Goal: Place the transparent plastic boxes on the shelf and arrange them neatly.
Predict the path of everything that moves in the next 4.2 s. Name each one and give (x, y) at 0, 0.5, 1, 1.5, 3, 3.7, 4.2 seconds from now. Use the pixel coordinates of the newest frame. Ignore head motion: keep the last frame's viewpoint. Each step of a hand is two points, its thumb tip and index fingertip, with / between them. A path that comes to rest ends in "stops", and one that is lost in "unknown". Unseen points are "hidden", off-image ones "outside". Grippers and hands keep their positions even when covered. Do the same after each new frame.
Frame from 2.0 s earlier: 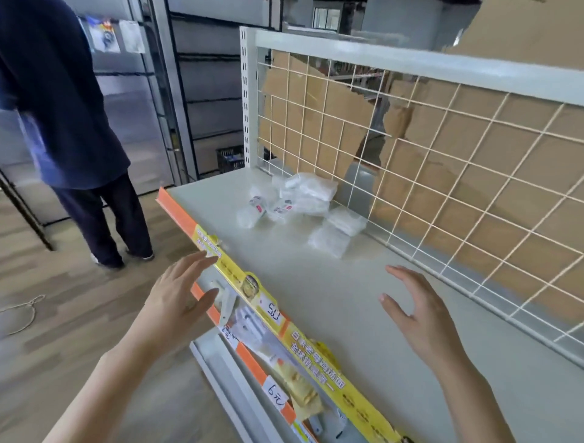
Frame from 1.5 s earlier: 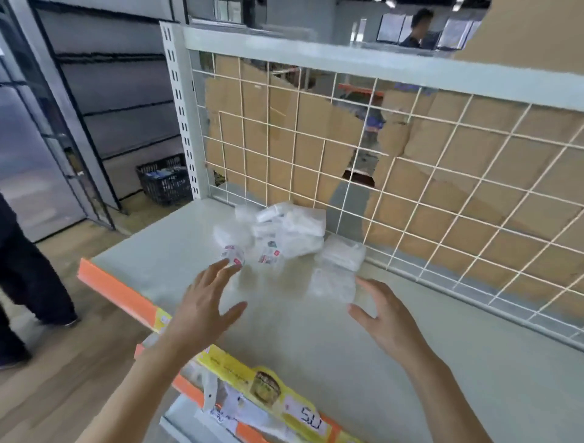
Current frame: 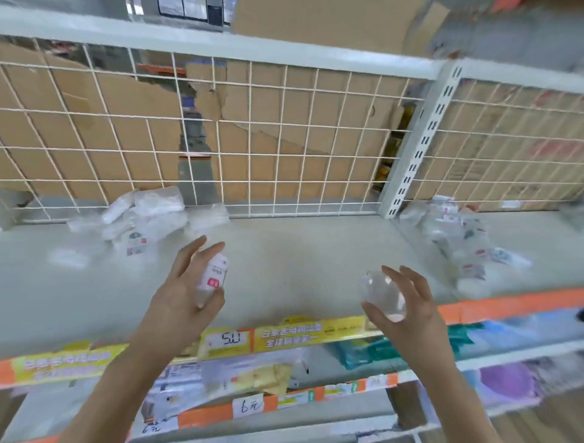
small clear plastic jar with red and white label: (214, 274) (426, 331) (513, 285) (546, 282) (501, 271) stops
transparent plastic box: (383, 292) outside outside outside outside outside outside
left hand: (221, 289)/(225, 243) (450, 355)/(456, 312) (526, 298)/(562, 271) (559, 288)/outside outside outside outside
right hand: (361, 306)/(379, 272) outside outside outside outside outside outside

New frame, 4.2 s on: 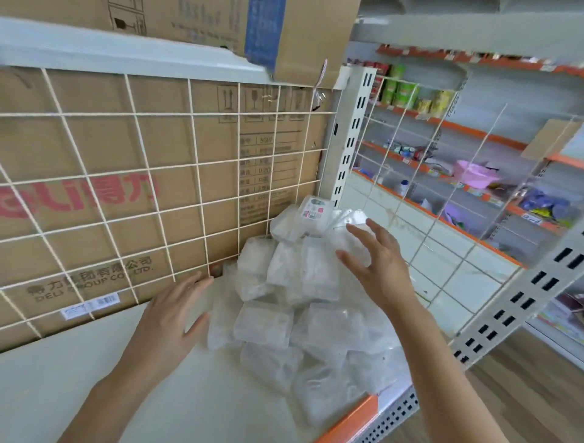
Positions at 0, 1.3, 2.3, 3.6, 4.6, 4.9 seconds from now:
transparent plastic box: (350, 241) (357, 230) stops
left hand: (209, 310)/(212, 280) outside/(30, 384) unknown
right hand: (338, 249)/(348, 223) outside/(289, 390) outside unknown

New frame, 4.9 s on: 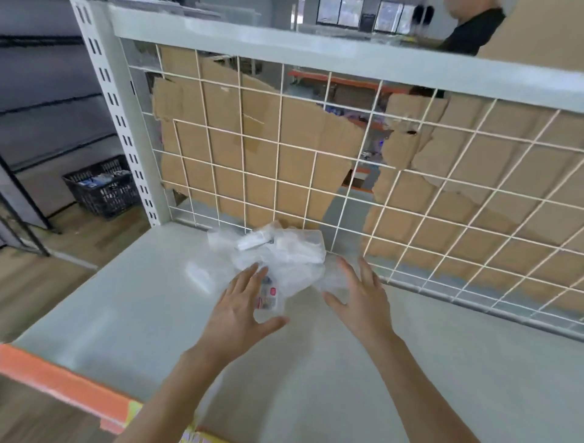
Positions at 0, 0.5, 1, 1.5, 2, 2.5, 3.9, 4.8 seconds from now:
transparent plastic box with printed label: (266, 295) (250, 309) (241, 339) outside outside outside outside outside
transparent plastic box: (336, 274) (343, 287) (407, 370) outside hidden hidden hidden hidden
left hand: (290, 319)/(266, 262) (266, 343)/(247, 276) (259, 389)/(239, 303) outside outside outside unknown
right hand: (324, 289)/(340, 253) (334, 300)/(359, 273) (386, 384)/(420, 343) outside unknown

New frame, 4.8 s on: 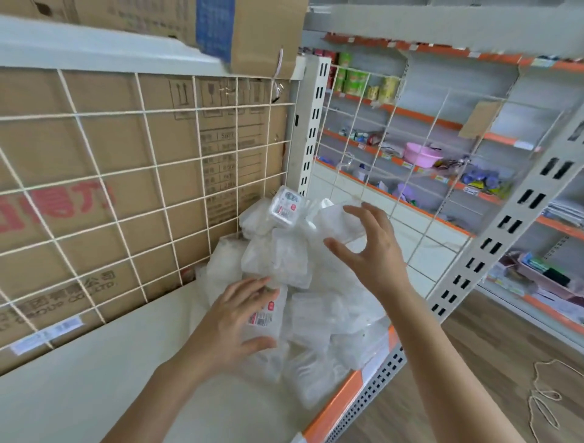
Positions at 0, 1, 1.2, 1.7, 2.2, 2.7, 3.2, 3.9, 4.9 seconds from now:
transparent plastic box: (340, 224) (305, 194) stops
left hand: (283, 336)/(280, 289) (205, 356)/(197, 310) (171, 431)/(164, 368) outside unknown
right hand: (325, 239)/(343, 208) (341, 284)/(342, 258) (354, 339)/(347, 302) outside/(277, 398) outside unknown

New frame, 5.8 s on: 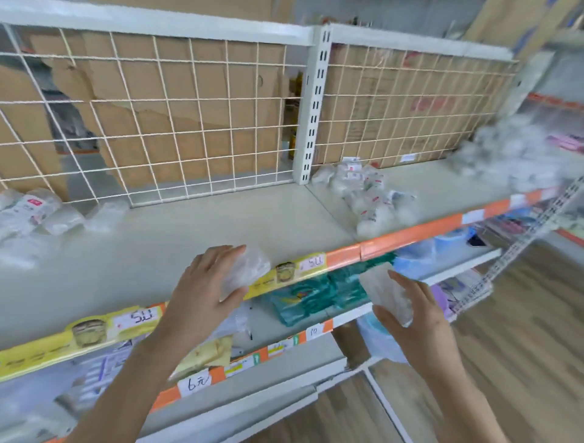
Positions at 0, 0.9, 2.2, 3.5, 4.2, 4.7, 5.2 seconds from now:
transparent plastic box: (244, 270) (442, 224) (506, 177) (480, 142) (491, 142) (491, 142) hidden
transparent plastic box: (387, 292) outside outside (543, 152) (551, 153) hidden hidden
left hand: (245, 284)/(245, 248) (439, 236)/(445, 210) (513, 183)/(503, 170) (486, 144)/(475, 135) (492, 173)/(474, 165) (470, 183)/(444, 173) (388, 239)/(353, 229)
right hand: (374, 309)/(387, 273) (570, 291)/outside outside (536, 161)/(530, 154) (569, 189)/(561, 181) (531, 186)/(516, 179) (458, 203)/(436, 195)

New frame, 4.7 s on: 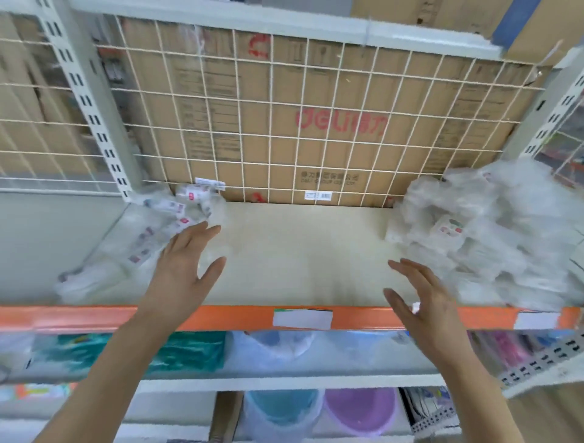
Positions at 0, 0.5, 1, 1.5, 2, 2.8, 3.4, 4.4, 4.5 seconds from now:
left hand: (223, 256)/(219, 228) outside outside outside outside outside outside outside outside
right hand: (385, 289)/(385, 265) (134, 289)/(154, 262) outside outside outside outside outside outside outside

